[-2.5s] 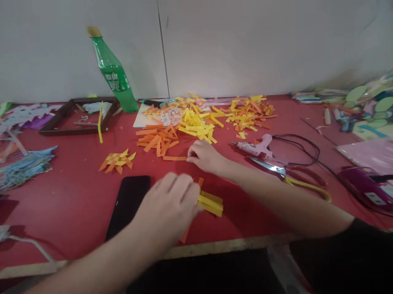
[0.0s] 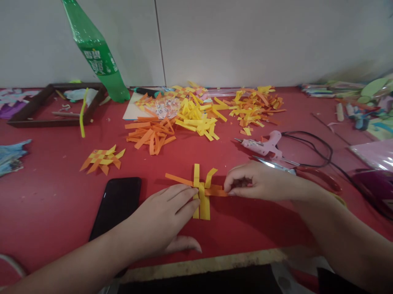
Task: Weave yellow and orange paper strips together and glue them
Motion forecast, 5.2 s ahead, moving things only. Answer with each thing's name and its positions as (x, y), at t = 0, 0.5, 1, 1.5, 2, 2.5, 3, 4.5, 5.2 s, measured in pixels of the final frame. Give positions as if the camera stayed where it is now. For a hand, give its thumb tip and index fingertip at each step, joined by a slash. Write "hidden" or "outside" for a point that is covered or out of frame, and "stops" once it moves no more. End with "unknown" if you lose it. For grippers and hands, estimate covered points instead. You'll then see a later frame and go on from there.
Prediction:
woven yellow and orange paper strips: (201, 194) (197, 196) (197, 195) (196, 194) (196, 194) (196, 194) (195, 193) (188, 199) (192, 198)
orange paper strip: (192, 183) (187, 183) (186, 183) (187, 183) (209, 193) (204, 194) (205, 193) (199, 193) (204, 189)
left hand: (201, 252)/(199, 202) (204, 237)/(190, 205) (184, 202)/(190, 200) (187, 202)/(189, 202) (187, 202)/(191, 198) (186, 202)/(193, 193) (188, 202)/(193, 193) (183, 199)/(191, 195) (185, 202)/(195, 198)
right hand: (233, 193)/(227, 194) (229, 191)/(221, 194) (222, 197)/(219, 196) (220, 196)/(212, 199) (219, 199)/(208, 202) (218, 199)/(209, 203) (209, 197)/(203, 191) (212, 198)/(202, 193) (216, 199)/(204, 200)

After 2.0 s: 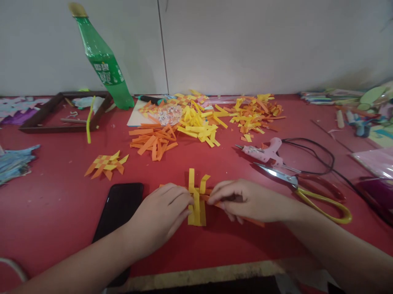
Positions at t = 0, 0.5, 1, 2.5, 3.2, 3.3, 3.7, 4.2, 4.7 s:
woven yellow and orange paper strips: (197, 200) (197, 201) (196, 200) (190, 206) (193, 205) stops
orange paper strip: (210, 200) (205, 201) (206, 200) (200, 200) (206, 196) stops
right hand: (220, 206)/(209, 209) (219, 206)/(210, 210) (210, 203)/(204, 198) (213, 205)/(203, 200) (217, 206)/(205, 207) (218, 206)/(206, 207) (219, 206)/(210, 212) (218, 205)/(209, 208) (218, 203)/(208, 208)

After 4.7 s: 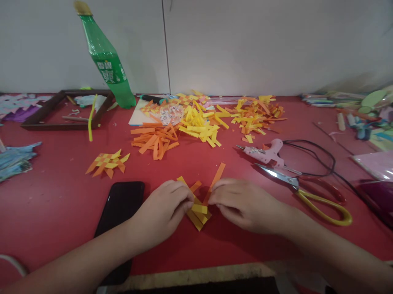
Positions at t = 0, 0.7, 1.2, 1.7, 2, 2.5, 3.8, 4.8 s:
woven yellow and orange paper strips: (196, 207) (196, 207) (195, 207) (194, 207) (193, 207) (196, 206) (194, 188) (197, 188)
orange paper strip: (208, 195) (206, 194) (205, 190) (206, 189) (205, 191) (203, 201) (202, 193) (201, 203)
left hand: (189, 201)/(192, 207) (190, 202)/(192, 208) (190, 203)/(192, 207) (191, 203)/(193, 207) (191, 202)/(193, 208) (184, 205)/(195, 207) (179, 197)/(189, 192) (193, 208)/(193, 191)
right hand: (220, 203)/(209, 208) (217, 208)/(206, 211) (218, 215)/(201, 218) (223, 215)/(203, 221) (226, 223)/(202, 228) (233, 226)/(219, 238) (215, 222)/(198, 221) (204, 202)/(201, 199)

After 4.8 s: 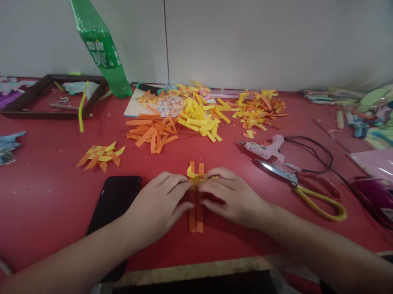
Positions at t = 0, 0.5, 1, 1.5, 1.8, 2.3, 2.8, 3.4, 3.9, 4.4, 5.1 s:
orange paper strip: (200, 198) (199, 198) (199, 199) (198, 200) (199, 198) (198, 197) (193, 188) stops
left hand: (191, 204)/(192, 186) (189, 206)/(193, 188) (189, 207)/(193, 189) (188, 208)/(194, 191) (192, 207)/(193, 191) (199, 215)/(195, 191) (198, 221)/(197, 195) (197, 220)/(194, 191) (194, 212)/(193, 193) stops
right hand: (203, 197)/(200, 194) (202, 198)/(203, 197) (203, 195)/(202, 199) (202, 195)/(200, 196) (209, 189)/(204, 193) (218, 183)/(206, 185) (217, 192)/(207, 195) (213, 180)/(207, 177) (212, 188)/(210, 189) stops

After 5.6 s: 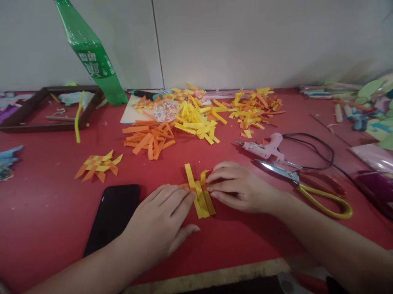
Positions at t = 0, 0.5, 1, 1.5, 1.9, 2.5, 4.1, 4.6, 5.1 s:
pink hot glue gun: (266, 149) (266, 149) (266, 149) (266, 149) (266, 149) (266, 149) (265, 151) (269, 133) (246, 182)
left hand: (197, 223)/(195, 195) (199, 226)/(196, 196) (197, 226)/(196, 195) (198, 225)/(196, 195) (197, 227)/(195, 195) (197, 226)/(195, 195) (205, 253)/(201, 205) (204, 254)/(201, 204) (204, 257)/(199, 205)
right hand: (214, 194)/(210, 196) (220, 179)/(217, 179) (215, 180)/(212, 167) (206, 203)/(201, 196) (205, 206)/(202, 196) (204, 209)/(202, 196) (280, 144)/(263, 141) (290, 127)/(276, 123) (255, 187)/(258, 190)

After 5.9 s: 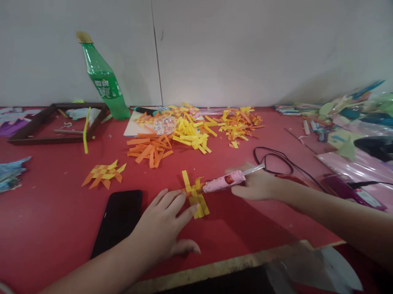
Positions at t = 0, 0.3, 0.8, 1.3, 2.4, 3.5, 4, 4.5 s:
pink hot glue gun: (225, 181) (224, 181) (223, 179) (219, 181) (209, 181) hidden (243, 158) (244, 157)
left hand: (200, 253)/(196, 207) (199, 254)/(197, 206) (200, 254)/(197, 206) (201, 255)/(196, 206) (200, 257)/(196, 207) (199, 257)/(197, 206) (200, 255)/(197, 206) (204, 258)/(194, 200)
right hand: (237, 185)/(237, 188) (237, 184)/(228, 191) (235, 183)/(213, 188) (230, 179)/(236, 185) (221, 183)/(202, 191) unknown

